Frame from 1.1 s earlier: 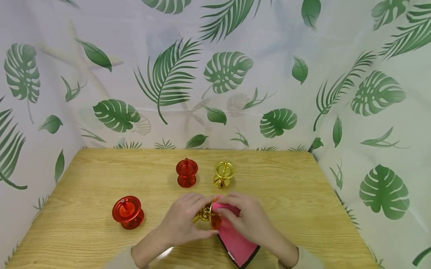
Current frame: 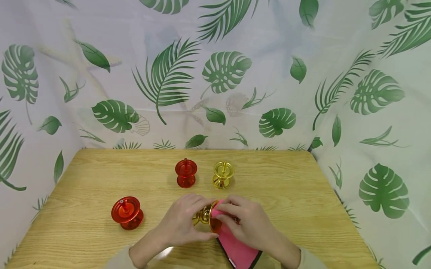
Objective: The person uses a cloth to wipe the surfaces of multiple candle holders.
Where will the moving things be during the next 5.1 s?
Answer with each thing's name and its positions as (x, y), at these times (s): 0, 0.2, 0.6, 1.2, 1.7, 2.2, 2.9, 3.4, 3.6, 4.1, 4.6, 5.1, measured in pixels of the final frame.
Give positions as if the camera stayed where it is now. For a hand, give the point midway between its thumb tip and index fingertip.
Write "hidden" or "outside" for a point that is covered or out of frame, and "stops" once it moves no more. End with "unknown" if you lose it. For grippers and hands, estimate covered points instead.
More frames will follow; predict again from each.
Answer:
gold candle holder: (204, 215) (202, 214) (200, 214) (201, 214) (200, 209) (200, 210) (199, 209) (199, 209) (198, 209) (201, 210) (202, 212) (200, 213)
pink cloth with black trim: (236, 242) (236, 241) (237, 236) (239, 234) (229, 221) (227, 238) (225, 237) (228, 236) (231, 230) (228, 235) (227, 240) (227, 239)
left hand: (224, 211) (222, 211) (219, 209) (223, 209) (219, 201) (217, 203) (217, 201) (217, 202) (216, 202) (218, 202) (219, 205) (218, 206)
right hand: (223, 208) (226, 209) (232, 209) (235, 199) (230, 202) (221, 209) (218, 211) (231, 205) (238, 201) (225, 206) (219, 208) (221, 214)

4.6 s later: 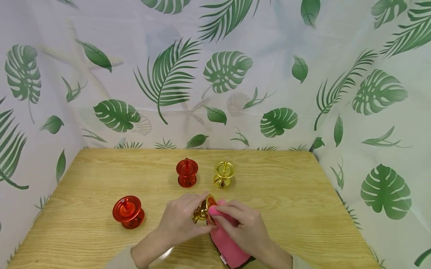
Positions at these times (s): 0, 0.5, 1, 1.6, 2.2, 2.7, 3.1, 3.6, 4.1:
gold candle holder: (203, 211) (201, 213) (199, 212) (201, 213) (201, 213) (200, 210) (199, 203) (205, 204) (209, 204)
pink cloth with black trim: (228, 240) (227, 239) (232, 232) (228, 237) (227, 231) (230, 229) (230, 222) (229, 223) (233, 223)
left hand: (220, 204) (219, 206) (218, 205) (221, 207) (221, 208) (218, 200) (212, 187) (216, 188) (218, 190)
right hand: (220, 208) (221, 213) (236, 203) (225, 213) (225, 213) (233, 206) (239, 199) (230, 200) (235, 194)

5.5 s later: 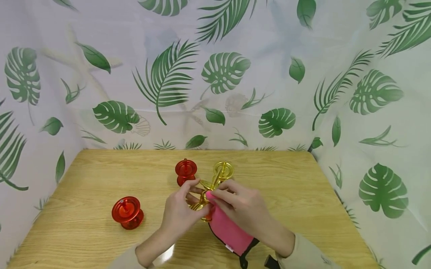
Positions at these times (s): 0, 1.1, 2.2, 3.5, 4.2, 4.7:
gold candle holder: (205, 198) (206, 201) (204, 200) (206, 203) (217, 216) (218, 220)
pink cloth with black trim: (230, 229) (229, 218) (226, 227) (237, 220) (240, 220) (242, 214)
left hand: (215, 189) (214, 190) (213, 190) (214, 198) (224, 209) (224, 212)
right hand: (219, 194) (231, 191) (220, 195) (242, 189) (233, 188) (234, 194)

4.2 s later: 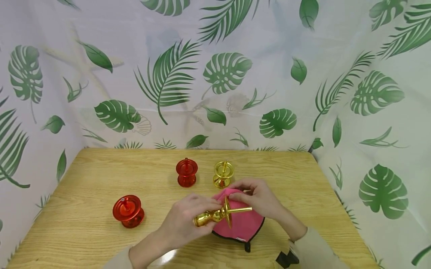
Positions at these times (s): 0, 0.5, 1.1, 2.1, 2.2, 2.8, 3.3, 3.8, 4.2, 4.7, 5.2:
gold candle holder: (218, 215) (219, 219) (216, 219) (214, 219) (214, 219) (217, 218) (211, 212) (209, 214) (210, 215) (210, 208) (203, 191)
pink cloth with black trim: (240, 220) (243, 214) (233, 210) (229, 208) (233, 212) (243, 221) (221, 194) (229, 196) (222, 198) (239, 210) (235, 204)
left hand: (224, 208) (225, 212) (223, 212) (221, 212) (220, 212) (223, 211) (218, 206) (217, 207) (217, 208) (216, 204) (212, 187)
right hand: (233, 188) (235, 193) (235, 203) (232, 206) (233, 204) (232, 194) (231, 205) (229, 217) (229, 203) (242, 183) (248, 177)

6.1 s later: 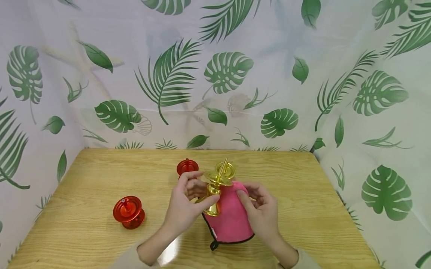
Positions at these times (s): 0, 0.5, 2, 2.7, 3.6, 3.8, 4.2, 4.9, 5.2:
gold candle holder: (214, 191) (216, 196) (215, 197) (217, 198) (214, 198) (213, 197) (214, 198) (217, 199) (217, 199)
pink cloth with black trim: (231, 214) (235, 214) (235, 219) (237, 220) (234, 214) (233, 209) (233, 209) (236, 222) (237, 222)
right hand: (244, 184) (239, 187) (238, 189) (241, 188) (234, 194) (234, 200) (235, 204) (240, 191) (242, 190)

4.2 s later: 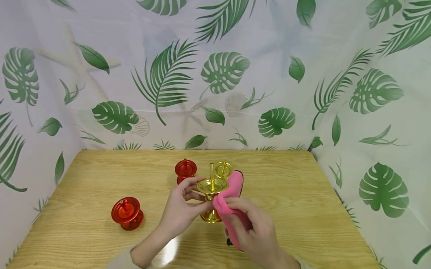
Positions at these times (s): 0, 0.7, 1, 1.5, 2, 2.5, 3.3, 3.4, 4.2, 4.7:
pink cloth with black trim: (230, 208) (234, 221) (235, 221) (236, 220) (231, 209) (228, 203) (235, 220) (234, 219) (233, 213) (229, 207)
right hand: (232, 204) (238, 191) (239, 189) (240, 189) (234, 196) (232, 206) (239, 190) (240, 189) (237, 195) (236, 205)

